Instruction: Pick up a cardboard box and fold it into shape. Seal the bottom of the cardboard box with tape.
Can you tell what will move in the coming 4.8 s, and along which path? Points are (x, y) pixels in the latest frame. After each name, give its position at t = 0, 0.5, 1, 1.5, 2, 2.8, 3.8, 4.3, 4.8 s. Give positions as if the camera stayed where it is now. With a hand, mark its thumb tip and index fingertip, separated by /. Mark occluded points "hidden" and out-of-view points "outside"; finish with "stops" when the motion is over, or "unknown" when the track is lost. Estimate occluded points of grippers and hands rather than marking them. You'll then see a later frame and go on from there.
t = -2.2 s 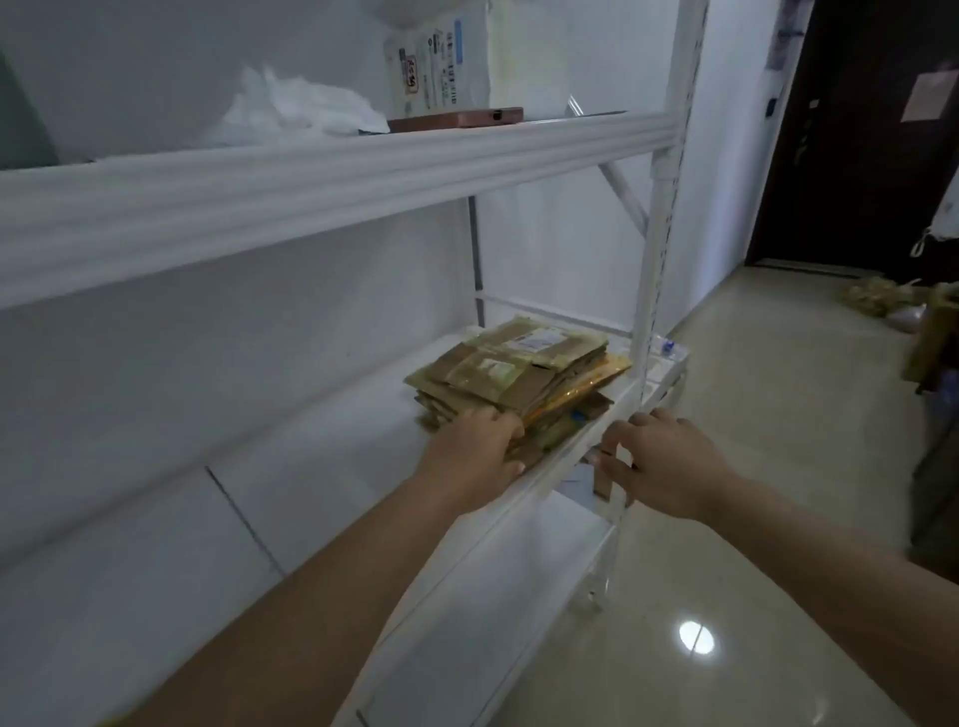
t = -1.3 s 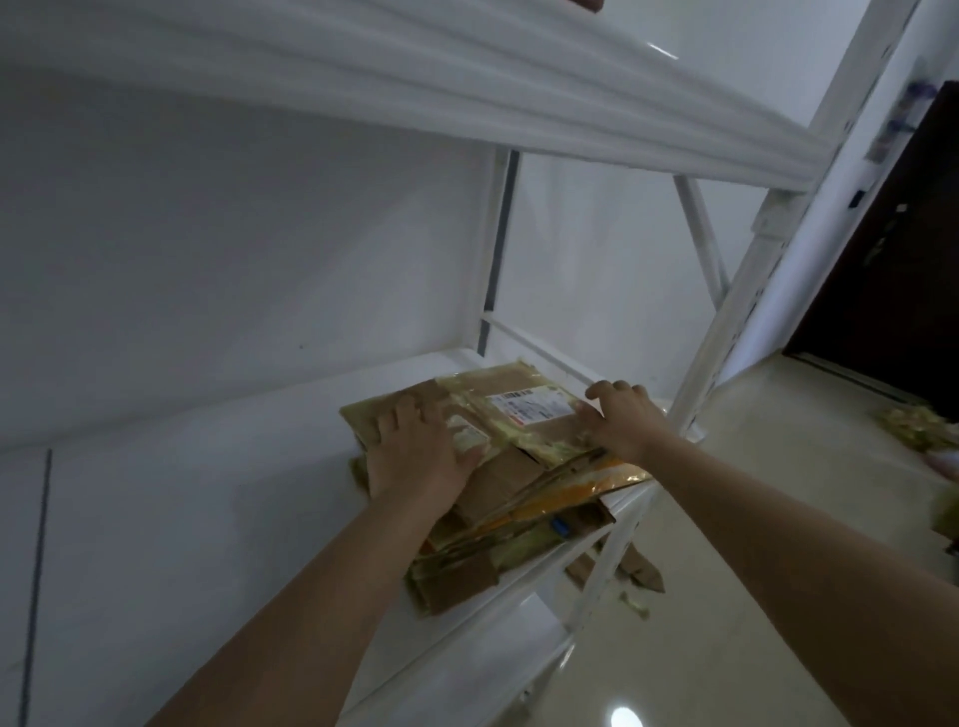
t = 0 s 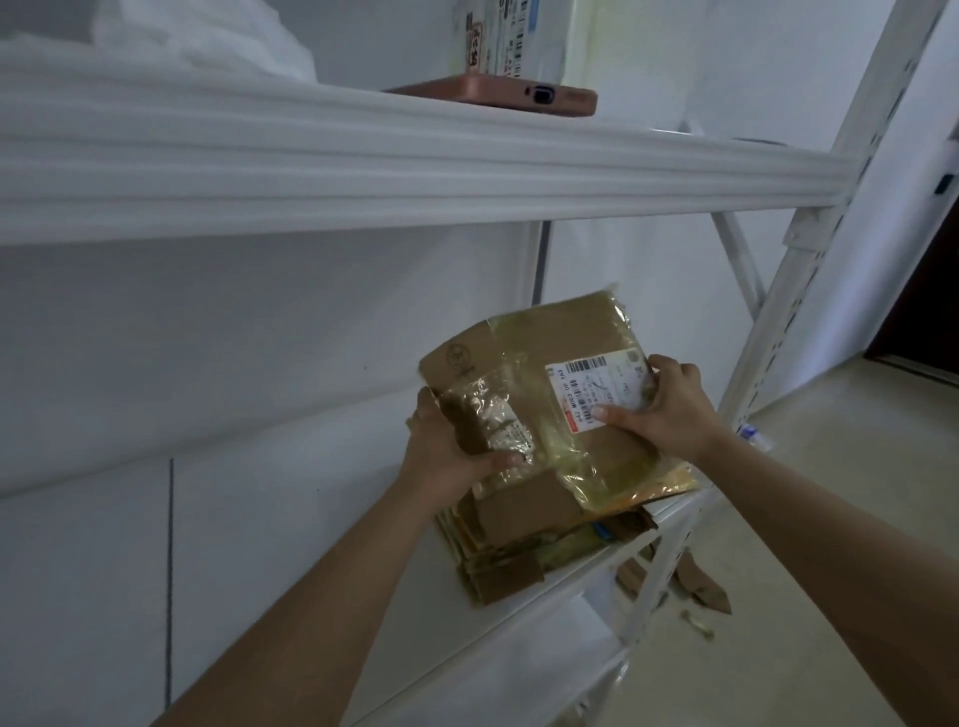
brown cardboard box with shipping label: (547, 412) (524, 442) (268, 563) outside hidden hidden hidden hidden hidden
left hand: (527, 459)/(456, 391) (452, 428)/(415, 398) (148, 570)/(131, 497) unknown
right hand: (592, 413)/(644, 359) (602, 382)/(618, 399) (419, 484)/(443, 483) outside unknown

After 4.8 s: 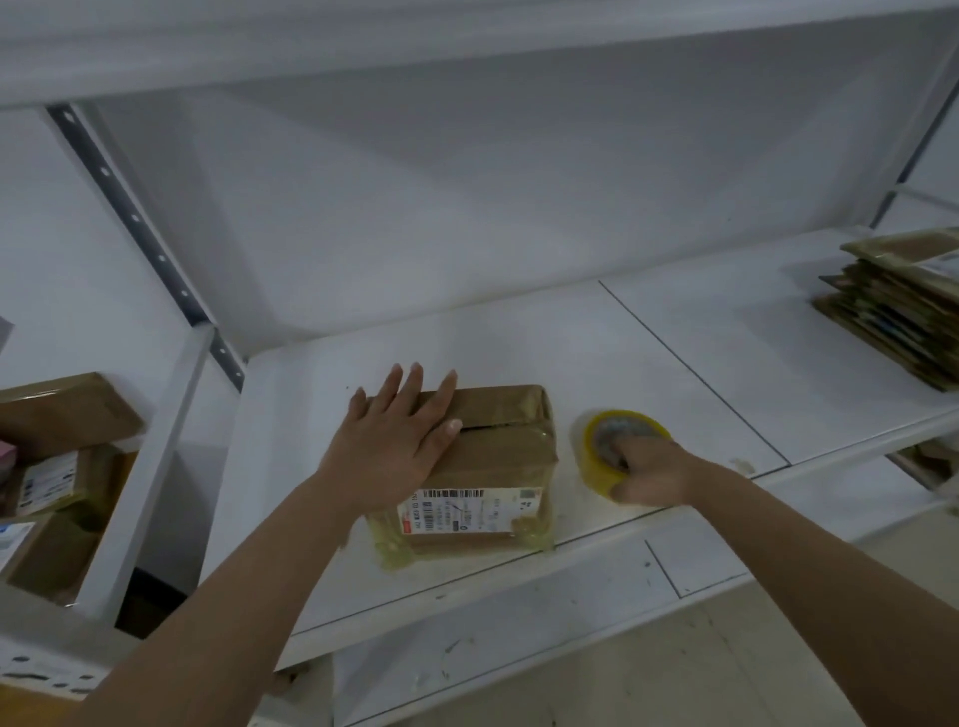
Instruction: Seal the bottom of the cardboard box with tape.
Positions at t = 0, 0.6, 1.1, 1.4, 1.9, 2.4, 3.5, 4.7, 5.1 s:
brown cardboard box with shipping label: (465, 468) (458, 465) (445, 466) (446, 468) (448, 467) (449, 474) (444, 480) (458, 482) (466, 480)
roll of yellowish packing tape: (623, 451) (614, 461) (484, 348) (471, 365) (468, 359) (511, 385) (475, 403) (477, 405) (467, 402)
left hand: (454, 419)/(454, 368) (447, 413)/(469, 371) (441, 364)/(436, 333) (411, 346)/(456, 379) (386, 344)/(415, 394) (347, 349)/(395, 363) (311, 431)/(348, 430) (472, 471)/(415, 341) (474, 501)/(444, 371)
right hand: (612, 494)/(611, 482) (622, 449)/(590, 440) (487, 366)/(485, 358) (466, 391)/(460, 375) (434, 359)/(466, 361) (458, 336)/(474, 358) (385, 361)/(424, 362) (384, 340)/(418, 354) (442, 339)/(453, 382)

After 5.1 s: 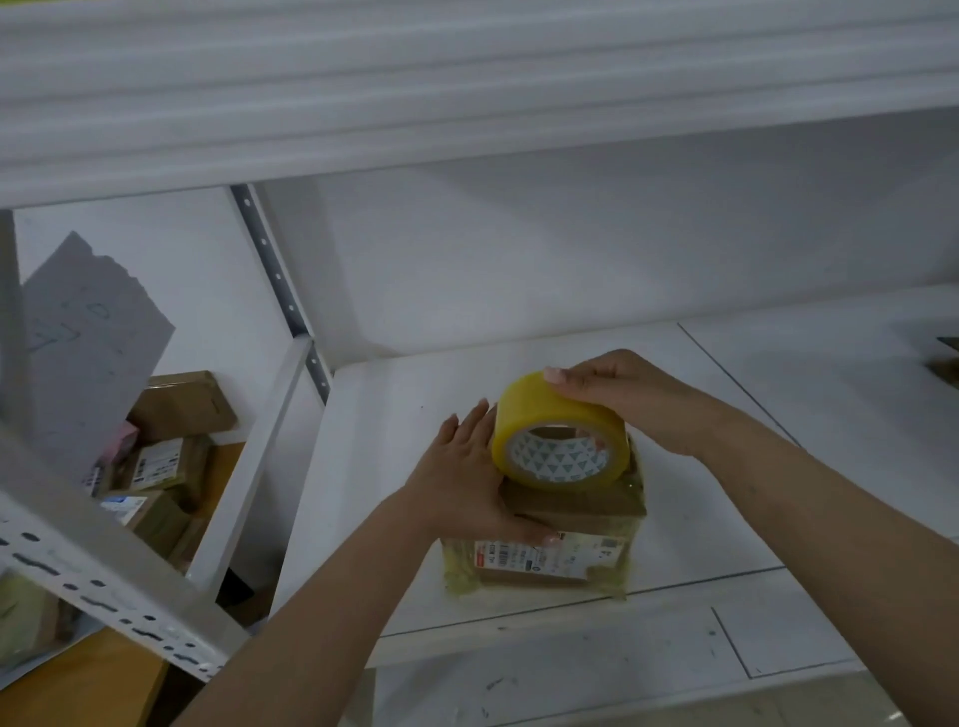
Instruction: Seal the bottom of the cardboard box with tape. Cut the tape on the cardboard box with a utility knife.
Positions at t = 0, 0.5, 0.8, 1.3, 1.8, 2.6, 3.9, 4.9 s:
brown cardboard box with shipping label: (542, 513) (534, 506) (540, 512) (540, 496) (544, 479) (533, 471) stops
roll of yellowish packing tape: (559, 436) (743, 464) (739, 523) (729, 514) (692, 499) (685, 495) (762, 529) (744, 566)
yellow utility knife: (415, 545) (415, 545) (415, 545) (415, 545) (415, 545) (378, 412) (664, 458) (642, 420)
left hand: (550, 535)/(527, 402) (550, 533)/(514, 400) (553, 536)/(518, 404) (547, 511)/(571, 428) (534, 454)/(491, 367) (376, 424)/(375, 433) (662, 444)/(628, 459) (656, 438)/(615, 427)
right hand: (544, 374)/(542, 415) (611, 417)/(697, 432) (629, 467)/(708, 491) (633, 449)/(702, 487) (613, 438)/(668, 469) (616, 438)/(662, 473) (690, 452)/(686, 472) (690, 485)/(688, 503)

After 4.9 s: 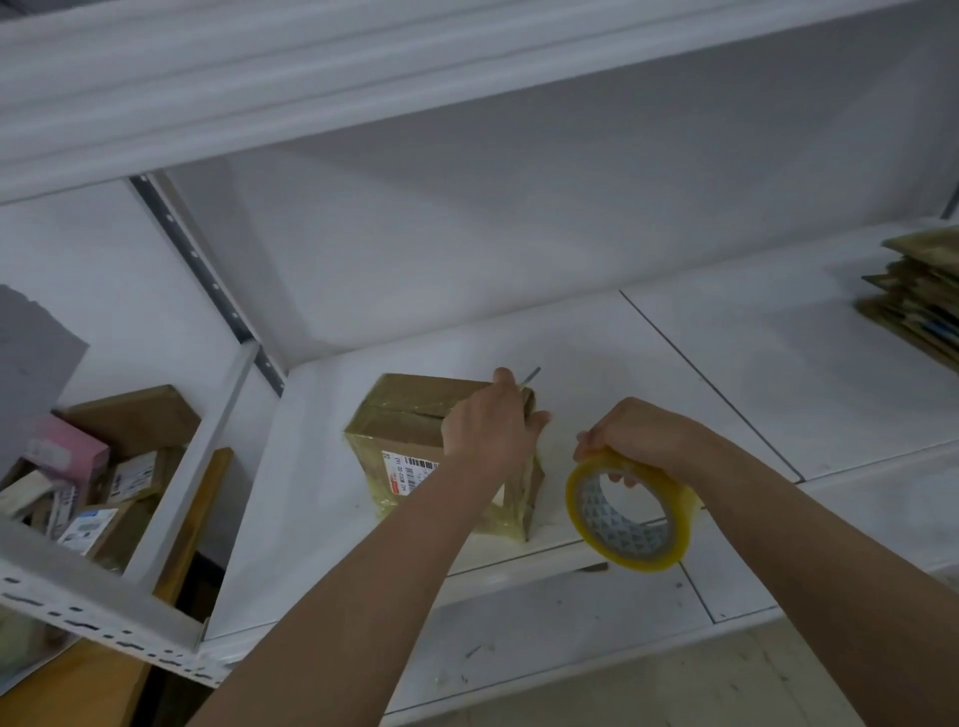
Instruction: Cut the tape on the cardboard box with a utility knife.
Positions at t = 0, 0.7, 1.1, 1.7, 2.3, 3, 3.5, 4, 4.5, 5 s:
brown cardboard box with shipping label: (437, 450) (442, 450) (447, 447) (439, 460) (447, 454) (444, 449) (459, 429) (449, 429) stops
roll of yellowish packing tape: (629, 511) (626, 487) (636, 498) (624, 499) (623, 494) (637, 505) (607, 466) (562, 453) (522, 415) (580, 458)
yellow utility knife: (523, 385) (549, 430) (533, 379) (523, 397) (545, 433) (517, 382) (483, 421) (454, 371) (409, 342) (325, 418)
left hand: (547, 402)/(508, 395) (541, 421)/(518, 440) (547, 385)/(516, 413) (543, 430)/(506, 414) (541, 425)/(511, 441) (537, 410)/(493, 389) (462, 456)/(504, 397) (522, 369)/(491, 408) (451, 349)/(428, 379) (358, 406)/(335, 444)
right hand: (579, 442)/(582, 459) (575, 412)/(573, 421) (586, 425)/(588, 445) (562, 436)/(559, 448) (572, 418)/(562, 429) (591, 429)/(588, 442) (553, 395)/(562, 423) (502, 377)/(494, 390) (496, 347)/(497, 349) (500, 400)/(531, 403)

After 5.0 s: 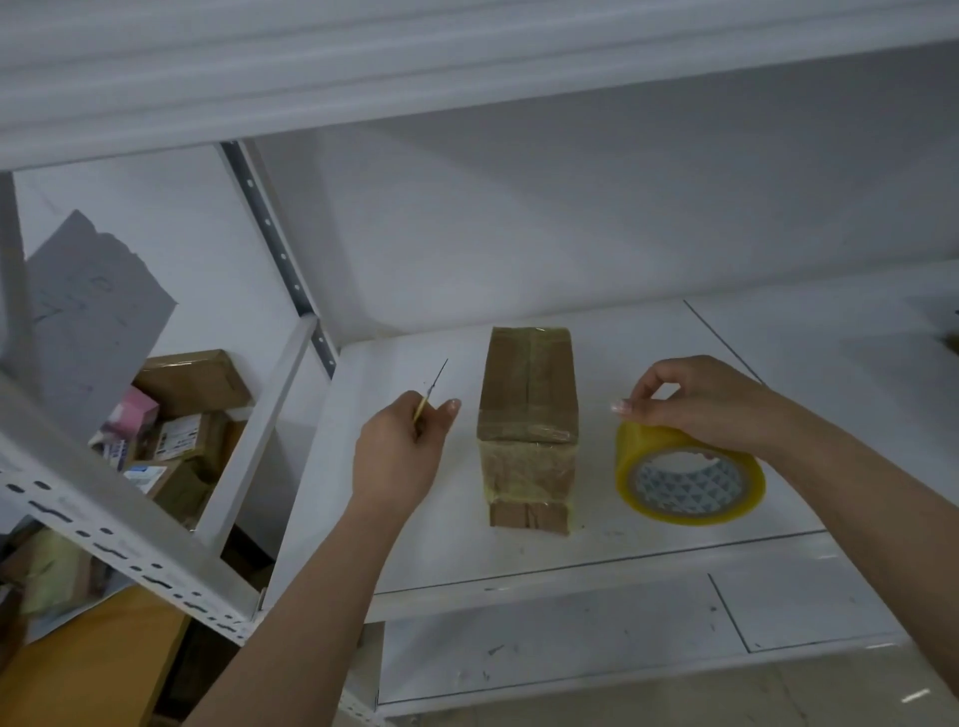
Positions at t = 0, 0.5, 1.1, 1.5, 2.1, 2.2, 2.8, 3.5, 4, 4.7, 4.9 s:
roll of yellowish packing tape: (688, 472) (648, 498) (633, 503) (629, 500) (675, 514) (680, 510) (704, 520) (714, 520) (706, 494) (730, 479) (722, 479)
yellow utility knife: (424, 402) (449, 433) (475, 336) (560, 374) (584, 391) (599, 407) (610, 433) (580, 396) (557, 375) (536, 399) (557, 356)
left hand: (448, 392)/(419, 428) (469, 417)/(469, 461) (477, 336)/(489, 374) (563, 369)/(554, 421) (579, 382)/(562, 425) (593, 402)/(572, 439) (605, 417)/(571, 443) (593, 443)/(561, 414) (610, 398)/(540, 400) (532, 417)/(560, 378) (571, 372)/(568, 368)
right hand: (605, 402)/(631, 408) (582, 440)/(604, 439) (582, 434)/(595, 440) (602, 451)/(594, 438) (616, 452)/(607, 457) (625, 444)/(614, 452) (642, 434)/(638, 458) (670, 439)/(660, 456) (662, 410)/(650, 425) (692, 396)/(681, 403) (686, 394)/(675, 402)

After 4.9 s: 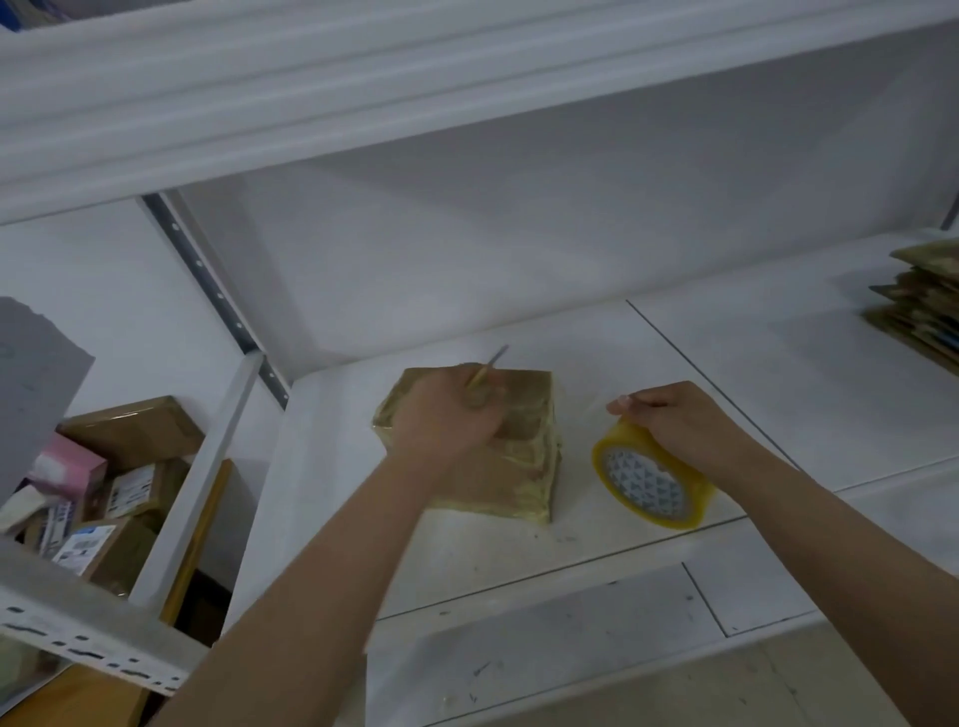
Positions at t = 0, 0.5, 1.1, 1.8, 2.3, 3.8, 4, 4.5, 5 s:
brown cardboard box with shipping label: (472, 439) (469, 433) (469, 431) (469, 431) (469, 431) (438, 440) (440, 442) (448, 444) (448, 442)
roll of yellowish packing tape: (652, 475) (640, 476) (604, 473) (640, 434) (616, 405) (542, 511) (540, 511) (584, 538) (599, 523)
yellow utility knife: (482, 373) (456, 423) (487, 379) (379, 424) (385, 448) (425, 369) (470, 390) (479, 397) (502, 452)
left hand: (496, 387)/(496, 383) (471, 434)/(487, 418) (544, 368)/(526, 412) (405, 409)/(403, 446) (406, 434)/(413, 467) (420, 363)/(428, 413) (471, 385)/(467, 436) (475, 391)/(472, 434) (508, 438)/(486, 467)
right hand: (610, 397)/(604, 404) (586, 399)/(577, 405) (540, 390)/(535, 408) (560, 384)/(581, 387) (540, 377)/(560, 378) (487, 460)/(485, 457) (517, 477)/(490, 455) (509, 485)/(529, 483) (533, 460)/(538, 478)

